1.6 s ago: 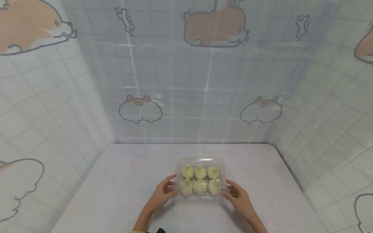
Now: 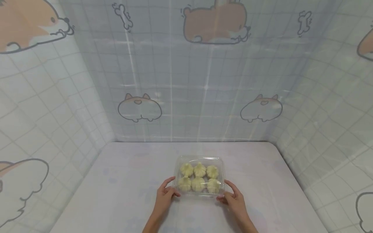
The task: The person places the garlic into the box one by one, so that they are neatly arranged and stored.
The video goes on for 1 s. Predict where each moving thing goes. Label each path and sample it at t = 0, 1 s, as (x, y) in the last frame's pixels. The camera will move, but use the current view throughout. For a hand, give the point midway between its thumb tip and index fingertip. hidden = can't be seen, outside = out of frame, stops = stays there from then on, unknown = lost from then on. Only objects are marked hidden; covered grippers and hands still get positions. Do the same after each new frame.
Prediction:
left hand: (169, 184) (162, 180)
right hand: (221, 189) (228, 180)

